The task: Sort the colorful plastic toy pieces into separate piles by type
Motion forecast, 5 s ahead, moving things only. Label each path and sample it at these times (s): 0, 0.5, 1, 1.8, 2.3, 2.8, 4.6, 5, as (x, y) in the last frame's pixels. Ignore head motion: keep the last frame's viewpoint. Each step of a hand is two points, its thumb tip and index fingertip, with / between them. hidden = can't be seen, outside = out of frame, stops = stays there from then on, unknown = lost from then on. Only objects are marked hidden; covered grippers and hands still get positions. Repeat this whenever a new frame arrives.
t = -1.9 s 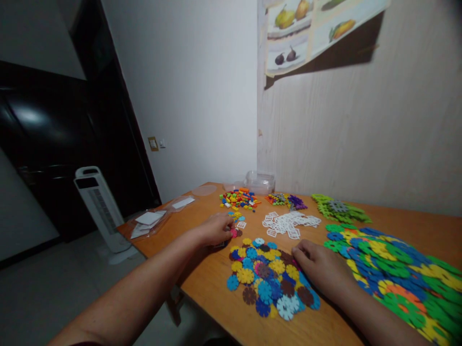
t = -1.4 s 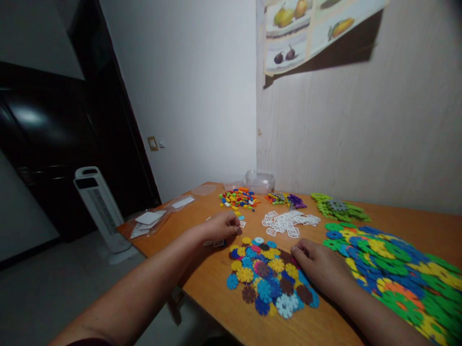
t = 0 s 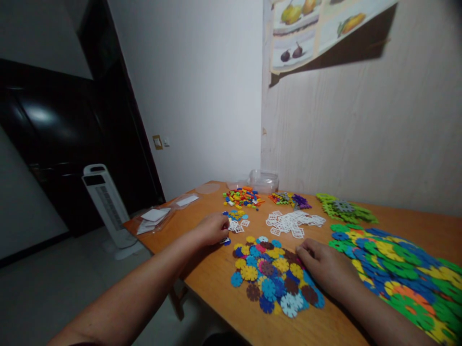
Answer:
left hand: (226, 232)/(227, 232) (232, 222)/(234, 221) (238, 233)/(242, 229) (241, 218)/(244, 218) (242, 231)/(244, 227) (240, 231)/(239, 227) (246, 211)/(244, 211) (232, 227)/(229, 222)

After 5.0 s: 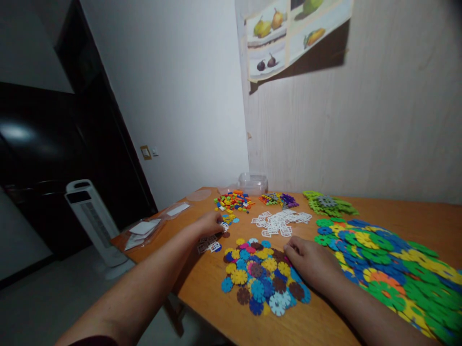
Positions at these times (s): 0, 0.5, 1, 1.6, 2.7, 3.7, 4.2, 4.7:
left hand: (224, 233)/(221, 228) (228, 215)/(226, 218) (225, 232)/(223, 229) (223, 233)/(220, 225) (218, 224)/(219, 223) (264, 199)/(261, 199) (268, 197)/(265, 198) (268, 199)/(265, 200)

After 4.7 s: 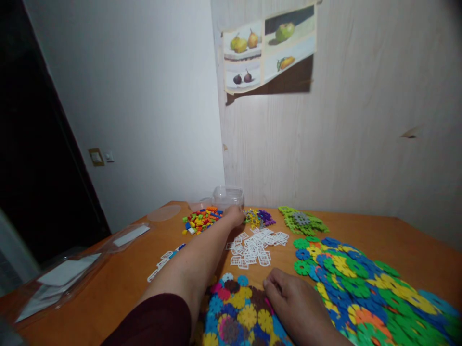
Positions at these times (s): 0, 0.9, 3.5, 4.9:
pile of small colorful flower discs: (240, 314) (240, 314) (240, 314) (245, 336)
pile of white plastic frame pieces: (256, 246) (256, 246) (254, 249) (248, 258)
left hand: (245, 218)/(241, 218) (248, 224)/(244, 221) (254, 236)/(260, 237) (240, 299)/(247, 297)
right hand: (270, 283)/(274, 298) (271, 281)/(274, 297) (270, 279)/(274, 295) (245, 318)/(240, 288)

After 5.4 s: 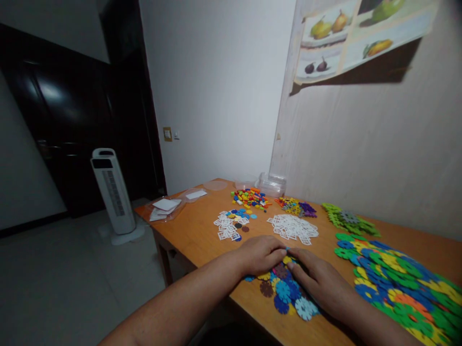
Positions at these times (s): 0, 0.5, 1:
left hand: (287, 255)/(291, 256) (281, 242)/(285, 243) (241, 208)/(244, 207)
right hand: (290, 265)/(283, 254) (299, 251)/(293, 254) (300, 249)/(295, 254)

